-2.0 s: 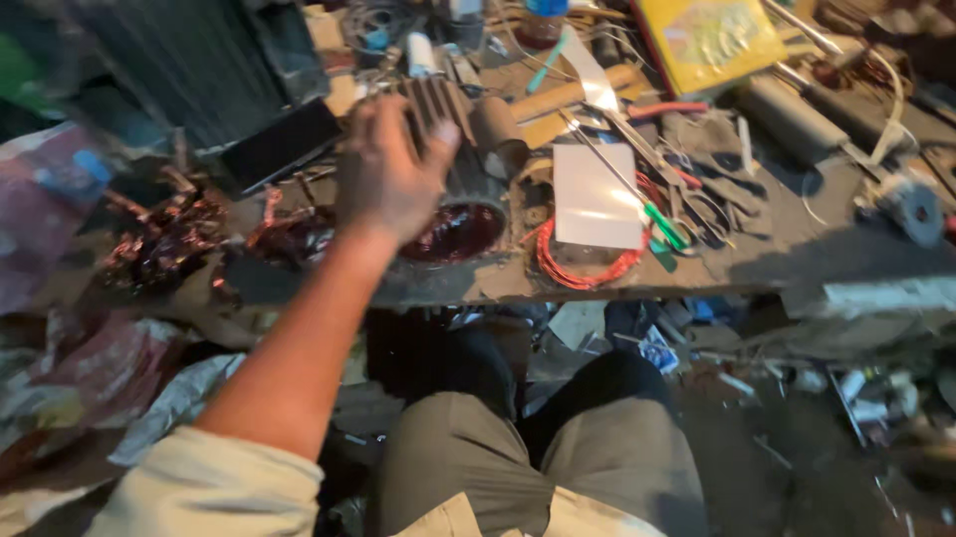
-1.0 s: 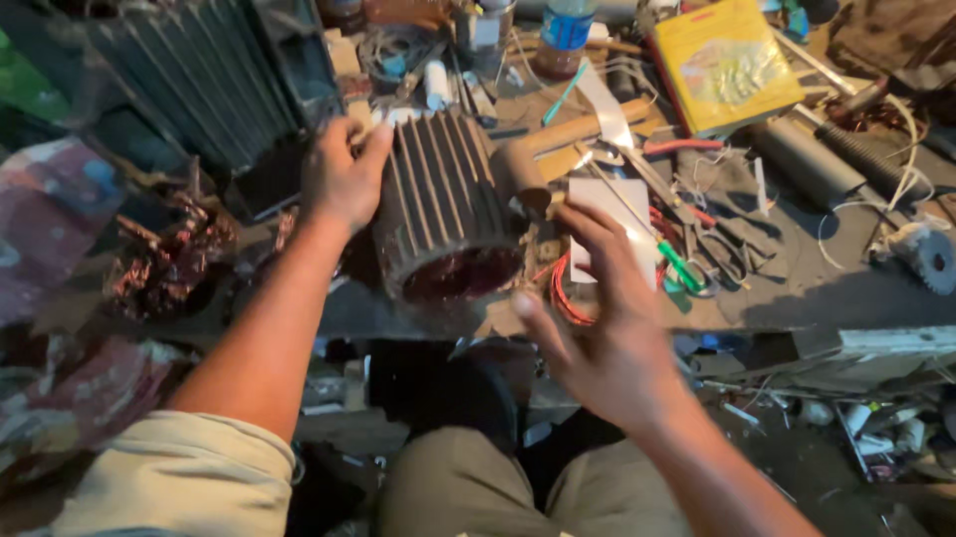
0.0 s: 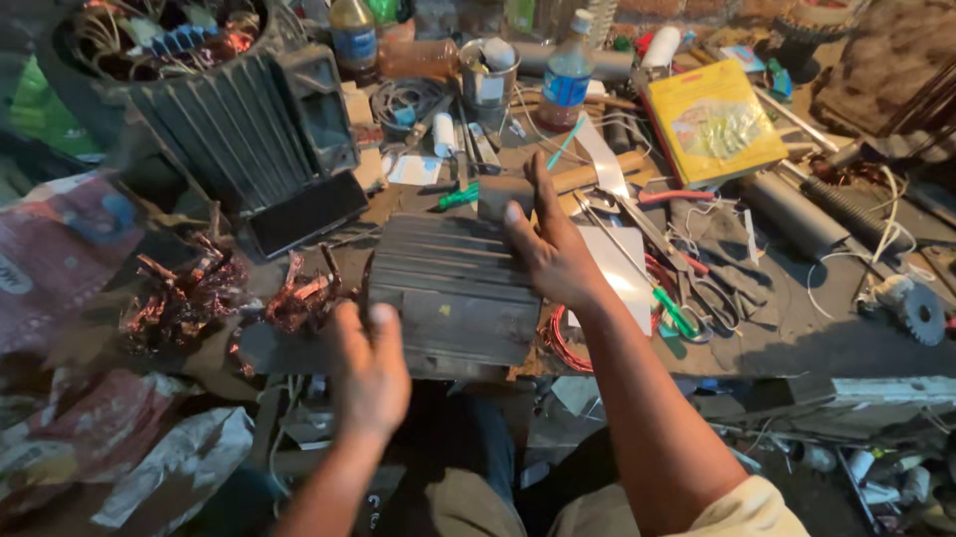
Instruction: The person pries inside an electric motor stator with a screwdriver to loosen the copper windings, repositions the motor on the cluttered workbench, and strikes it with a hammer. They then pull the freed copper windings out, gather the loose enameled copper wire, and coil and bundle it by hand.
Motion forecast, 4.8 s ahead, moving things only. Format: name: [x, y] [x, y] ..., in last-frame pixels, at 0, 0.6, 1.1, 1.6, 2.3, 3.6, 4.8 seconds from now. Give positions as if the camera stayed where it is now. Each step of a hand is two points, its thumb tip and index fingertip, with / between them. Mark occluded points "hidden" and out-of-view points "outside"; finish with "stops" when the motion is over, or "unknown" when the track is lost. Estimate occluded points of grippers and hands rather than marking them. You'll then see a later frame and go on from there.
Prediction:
small ribbed motor stator: [453, 291] [456, 291] [462, 293] [463, 295] [461, 293] [466, 273] [458, 265]
left hand: [385, 302]/[378, 306] [379, 287]/[394, 288] [402, 292]/[409, 292] [373, 279]/[389, 271] [384, 230]/[405, 251] [445, 386]/[436, 388] [437, 357]/[429, 353]
right hand: [515, 206]/[542, 153] [531, 313]/[531, 318] [523, 311]/[527, 313] [521, 311]/[523, 314] [539, 320]/[556, 282] [480, 407]/[481, 382] [471, 385]/[481, 391]

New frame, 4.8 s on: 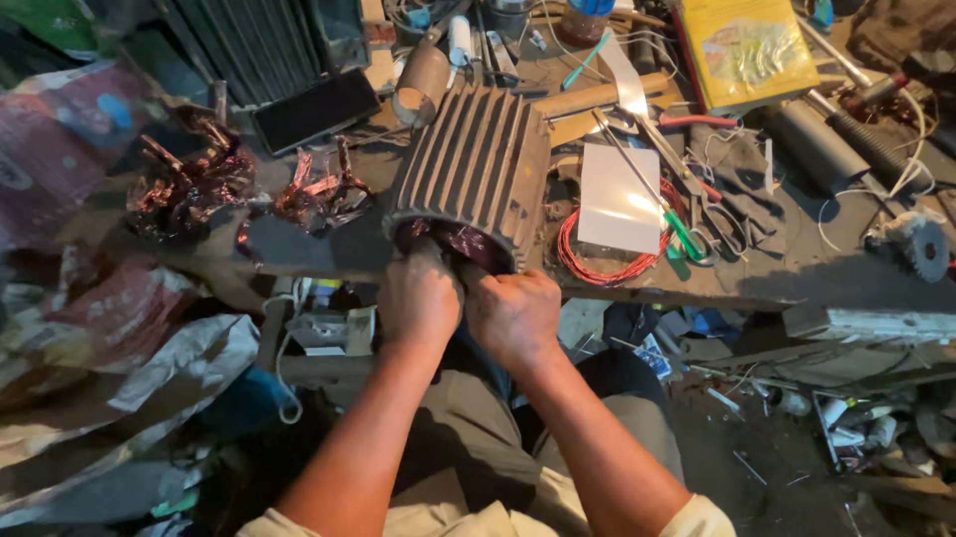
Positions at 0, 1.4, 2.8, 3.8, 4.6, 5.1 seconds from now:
left hand: [443, 270]/[435, 265] [443, 276]/[433, 263] [438, 258]/[436, 252] [436, 318]/[439, 254] [435, 322]/[435, 250] [434, 318]/[442, 247]
right hand: [475, 296]/[485, 301] [479, 301]/[488, 312] [474, 300]/[487, 309] [472, 298]/[486, 311] [469, 292]/[469, 280] [467, 288]/[474, 296]

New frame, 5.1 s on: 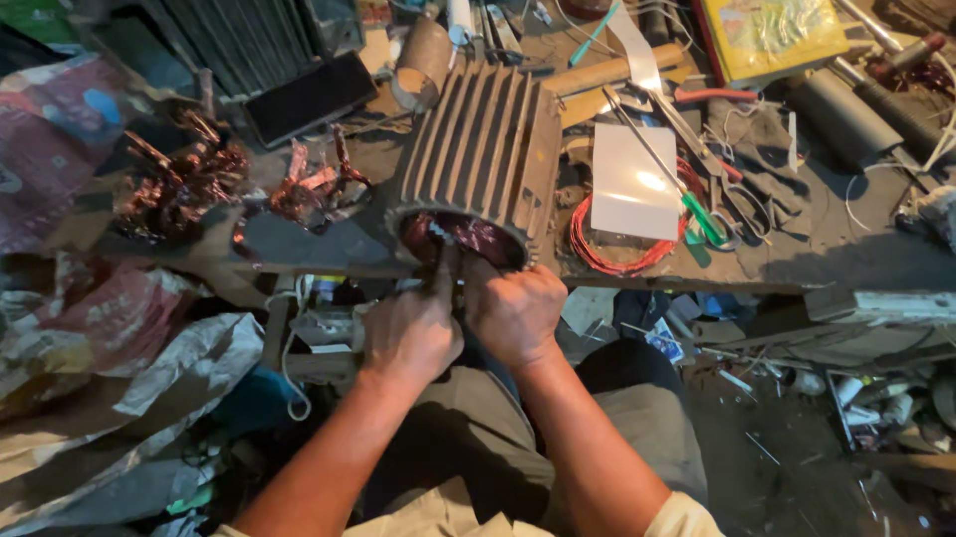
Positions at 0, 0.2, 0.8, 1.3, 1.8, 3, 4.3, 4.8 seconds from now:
left hand: [441, 312]/[448, 238] [436, 306]/[447, 244] [439, 306]/[447, 242] [450, 314]/[459, 261] [456, 300]/[471, 252] [449, 159]/[421, 141] [439, 186]/[396, 112] [487, 252]/[412, 168]
right hand: [475, 280]/[482, 288] [477, 285]/[493, 301] [483, 283]/[471, 270] [529, 292]/[553, 275] [480, 255]/[564, 196] [544, 87]/[534, 122] [575, 263]/[571, 252] [493, 273]/[492, 260]

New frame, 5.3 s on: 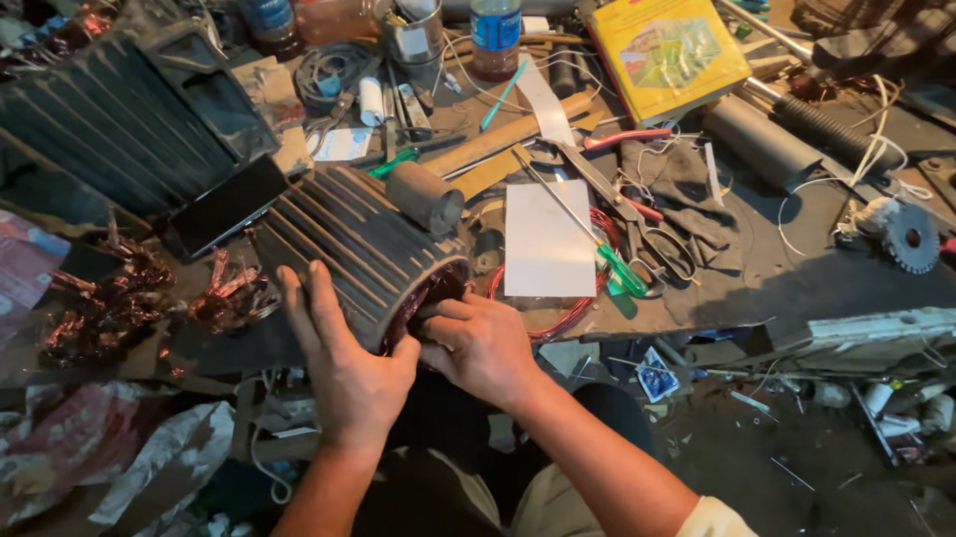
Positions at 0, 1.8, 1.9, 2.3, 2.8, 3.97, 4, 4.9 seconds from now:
small ribbed motor stator: [366, 254] [299, 291] [299, 291] [299, 291] [387, 264] [390, 273] [392, 270] [392, 265]
long green-handled screwdriver: [583, 227] [583, 227] [583, 227] [583, 227] [583, 227] [595, 217] [596, 215] [670, 155]
left hand: [404, 332]/[312, 262] [624, 389]/[795, 271] [691, 450]/[879, 416] outside [385, 225]/[346, 164] [388, 188]/[360, 165] [388, 188]/[360, 165] [390, 195]/[367, 172]

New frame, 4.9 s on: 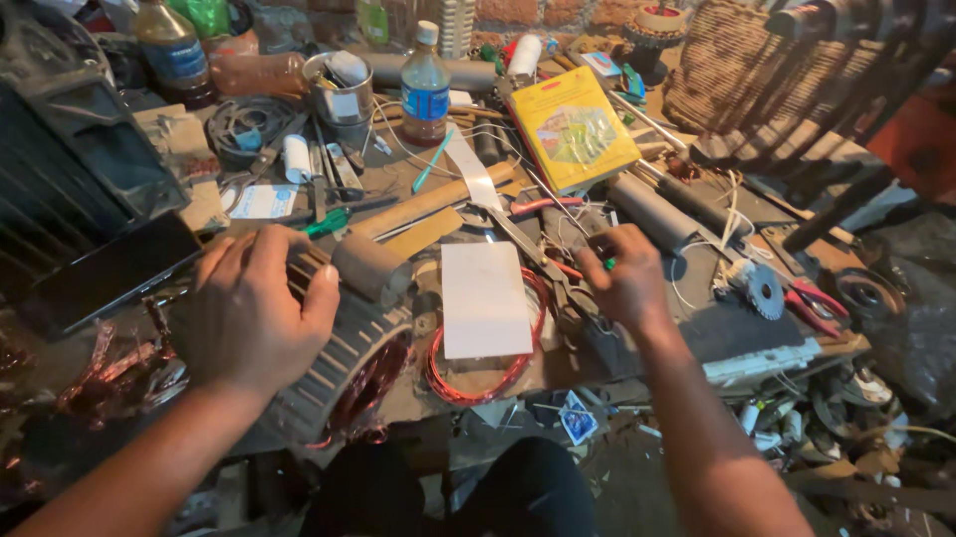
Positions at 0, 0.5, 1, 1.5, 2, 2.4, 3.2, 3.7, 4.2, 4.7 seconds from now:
small ribbed motor stator: [329, 343] [314, 330] [315, 331] [312, 341] [292, 336] [292, 336] [317, 342] [311, 337] [304, 338] [302, 340]
red-headed hammer with metal handle: [660, 131] [655, 130] [655, 122] [623, 128] [739, 284] [561, 449] [438, 431] [400, 445] [421, 447] [407, 431]
left hand: [326, 270]/[301, 247] [315, 304]/[294, 272] [323, 303]/[297, 261] [335, 275]/[304, 237] [478, 422]/[437, 335] outside/[511, 511] [343, 291]/[310, 256] [347, 287]/[314, 254] [353, 282]/[315, 254] [353, 283]/[315, 253]
right hand: [581, 252]/[594, 244] [660, 143]/[697, 113] [648, 144]/[666, 144] [618, 156]/[635, 146] [908, 288]/[884, 245] [649, 523]/[594, 418] [444, 487]/[451, 426] [412, 501]/[414, 435] [432, 494]/[434, 431] [419, 478]/[416, 427]

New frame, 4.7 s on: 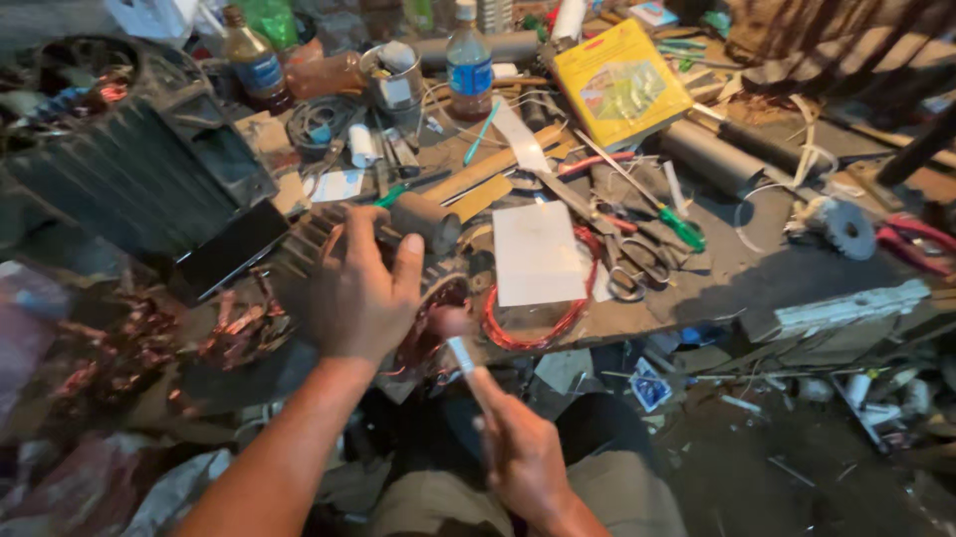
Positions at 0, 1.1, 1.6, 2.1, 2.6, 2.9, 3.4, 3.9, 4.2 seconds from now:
small ribbed motor stator: [373, 291] [375, 291] [376, 293] [379, 293] [394, 293] [379, 296] [424, 251] [414, 235] [413, 272]
red-headed hammer with metal handle: [471, 373] [517, 380] [510, 381] [665, 267] stops
left hand: [413, 238]/[379, 215] [415, 233]/[385, 213] [415, 237]/[385, 215] [302, 207]/[285, 200] [349, 206]/[345, 257] [346, 219]/[331, 273] [365, 205]/[367, 242] [364, 185]/[357, 217] [350, 251]/[347, 267]
right hand: [486, 419]/[479, 371] [517, 434]/[526, 383] [511, 435]/[524, 385] [670, 304]/[679, 264] [527, 242]/[539, 203] [437, 256]/[482, 211] [469, 171]/[482, 151] [457, 171]/[485, 192] [498, 274]/[509, 257]

